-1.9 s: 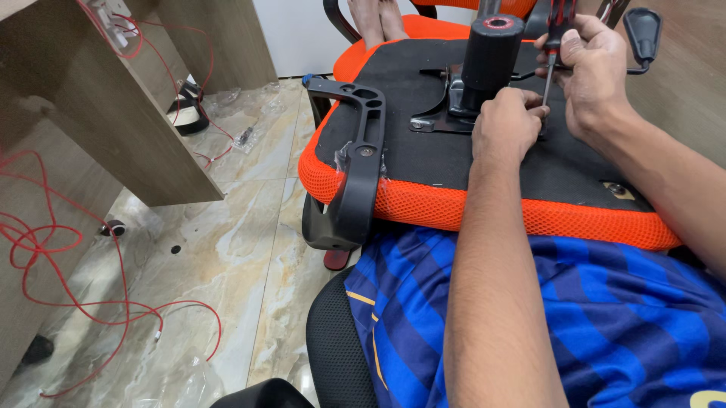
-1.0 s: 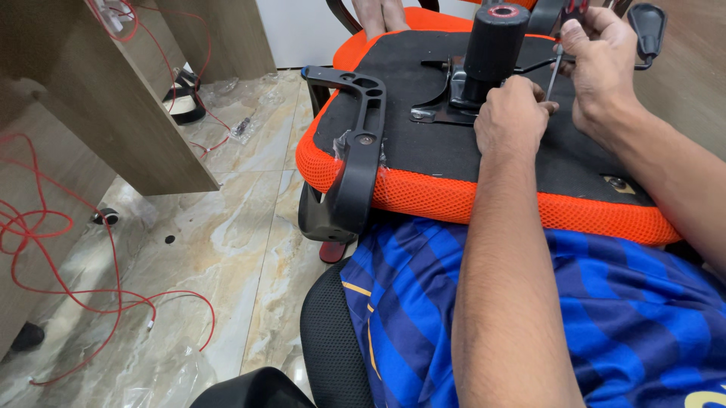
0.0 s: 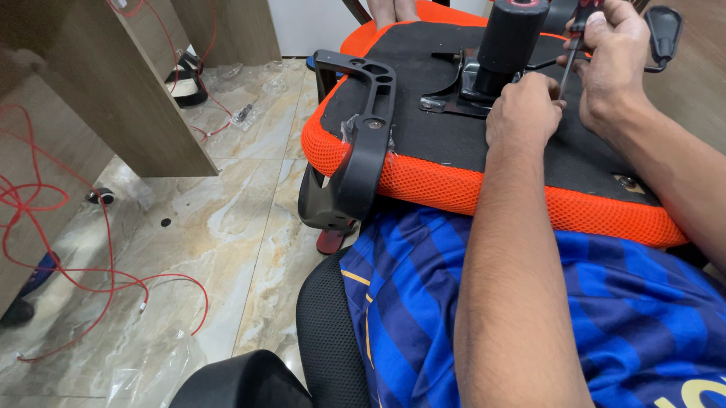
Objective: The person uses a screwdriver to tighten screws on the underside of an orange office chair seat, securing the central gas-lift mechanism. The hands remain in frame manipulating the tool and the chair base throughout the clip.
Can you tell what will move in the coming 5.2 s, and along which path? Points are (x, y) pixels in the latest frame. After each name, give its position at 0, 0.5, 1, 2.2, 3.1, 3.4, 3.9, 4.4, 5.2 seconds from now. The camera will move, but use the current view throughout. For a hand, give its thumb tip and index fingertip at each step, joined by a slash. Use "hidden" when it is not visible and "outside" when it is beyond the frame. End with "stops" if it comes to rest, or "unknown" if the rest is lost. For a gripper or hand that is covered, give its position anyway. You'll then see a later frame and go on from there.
red and black screwdriver: (576, 36) (578, 37) (582, 39) (578, 23) (583, 29) (581, 27) (568, 36) (576, 42) (603, 39)
left hand: (562, 104)/(557, 94) (563, 104)/(555, 92) (567, 103)/(561, 94) (557, 108)/(553, 98) (561, 102)/(558, 90) (561, 103)/(552, 93) (556, 105)/(549, 98) (562, 111)/(557, 110) (580, 109)/(572, 104)
right hand: (591, 20)/(581, 9) (590, 17)/(583, 16) (595, 9)/(579, 13) (573, 20)/(588, 3) (600, 18)/(588, 15) (572, 27)/(571, 20) (569, 32)/(567, 15) (589, 27)/(574, 21) (615, 8)/(607, 6)

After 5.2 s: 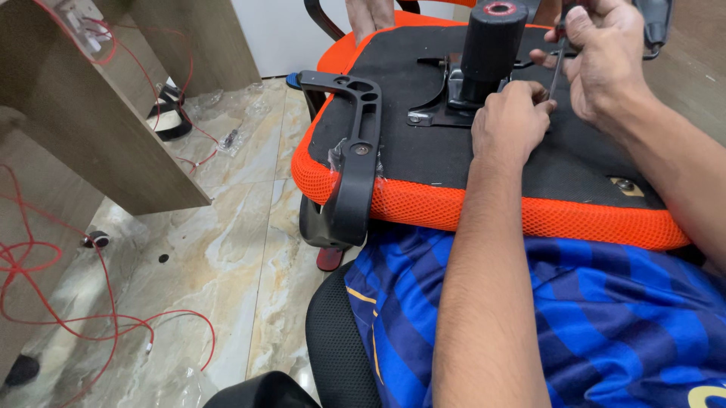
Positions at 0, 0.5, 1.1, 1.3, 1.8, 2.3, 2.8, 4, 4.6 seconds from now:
red and black screwdriver: (565, 36) (543, 32) (554, 35) (549, 36) (549, 34) (548, 29) (546, 27) (545, 28) (558, 33)
left hand: (553, 105)/(544, 100) (541, 102)/(530, 96) (545, 106)/(532, 102) (544, 112)/(533, 92) (539, 109)/(538, 97) (534, 111)/(532, 101) (536, 112)/(527, 109) (538, 108)/(528, 101) (542, 111)/(530, 101)
right hand: (573, 6)/(564, 4) (539, 9)/(542, 6) (551, 12)/(553, 2) (556, 6)/(552, 5) (556, 14)/(551, 6) (558, 17)/(551, 1) (553, 20)/outside (546, 20)/outside (552, 21)/(560, 3)

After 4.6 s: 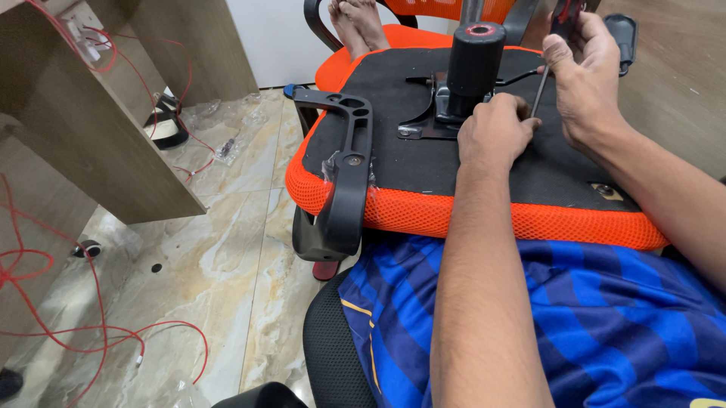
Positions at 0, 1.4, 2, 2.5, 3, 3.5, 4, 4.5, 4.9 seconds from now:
red and black screwdriver: (554, 50) (550, 50) (558, 53) (555, 54) (551, 49) (545, 49) (550, 46) (536, 44) (542, 47)
left hand: (539, 124)/(527, 115) (536, 117)/(529, 108) (539, 121)/(530, 109) (539, 128)/(528, 111) (535, 111)/(528, 102) (533, 122)/(530, 116) (541, 115)/(534, 102) (525, 109)/(521, 98) (530, 109)/(528, 94)
right hand: (548, 39)/(556, 22) (553, 41)/(553, 17) (565, 31)/(565, 24) (551, 29)/(552, 26) (541, 27)/(543, 24) (538, 52)/(537, 41) (563, 28)/(552, 19) (534, 28)/(531, 20) (551, 21)/(541, 31)

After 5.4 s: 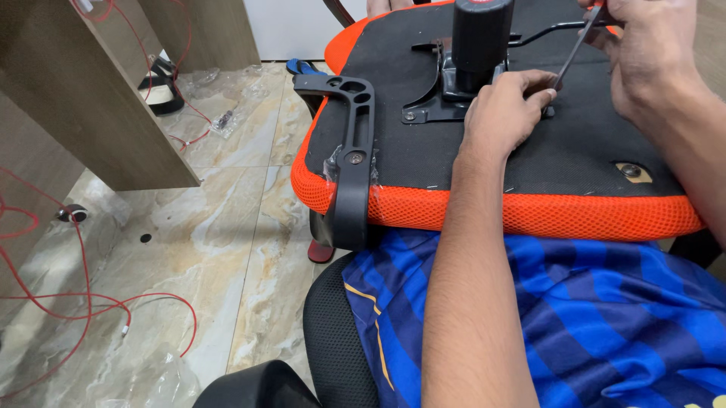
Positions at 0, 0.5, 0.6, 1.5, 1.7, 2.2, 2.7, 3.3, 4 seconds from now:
red and black screwdriver: (591, 23) (608, 15) (614, 13) (573, 19) (578, 24) (577, 30) (580, 19) (583, 32) (582, 32)
left hand: (551, 94)/(549, 79) (562, 91)/(563, 77) (567, 88)/(570, 75) (540, 96)/(537, 87) (545, 96)/(539, 90) (546, 101)/(538, 94) (543, 89)/(540, 83) (551, 98)/(539, 105) (546, 91)/(548, 80)
right hand: (611, 6)/(607, 0) (630, 1)/(618, 4) outside outside (575, 13)/outside (573, 10)/outside outside/(584, 1) (581, 5)/(589, 5) (587, 5)/(578, 13)

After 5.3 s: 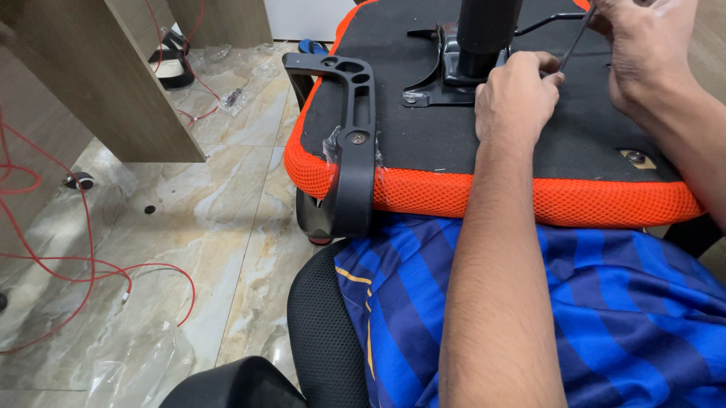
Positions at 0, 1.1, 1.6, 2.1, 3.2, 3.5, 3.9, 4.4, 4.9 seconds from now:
left hand: (557, 77)/(552, 67) (563, 78)/(561, 67) (560, 78)/(557, 70) (565, 80)/(554, 87) (559, 84)/(556, 75) (566, 78)/(551, 74) (564, 77)/(556, 64) stops
right hand: outside/(604, 7) (618, 4)/(631, 10) (617, 4)/(624, 14) unknown

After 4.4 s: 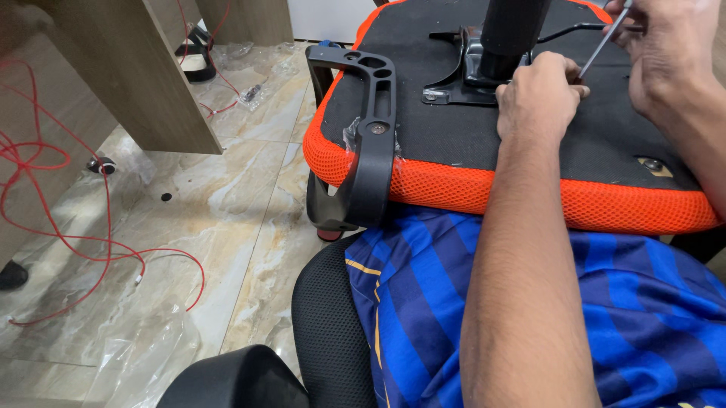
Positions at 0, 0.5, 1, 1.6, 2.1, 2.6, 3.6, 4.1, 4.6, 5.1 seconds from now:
red and black screwdriver: (621, 18) (612, 20) (600, 28) (605, 10) (615, 17) (608, 14) (605, 28) (611, 33) (604, 31) (603, 38)
right hand: outside outside (617, 5)/(623, 12) outside outside outside outside/(608, 1) (613, 1)/(625, 4) (607, 2)/(610, 11) (612, 12)/(616, 15)

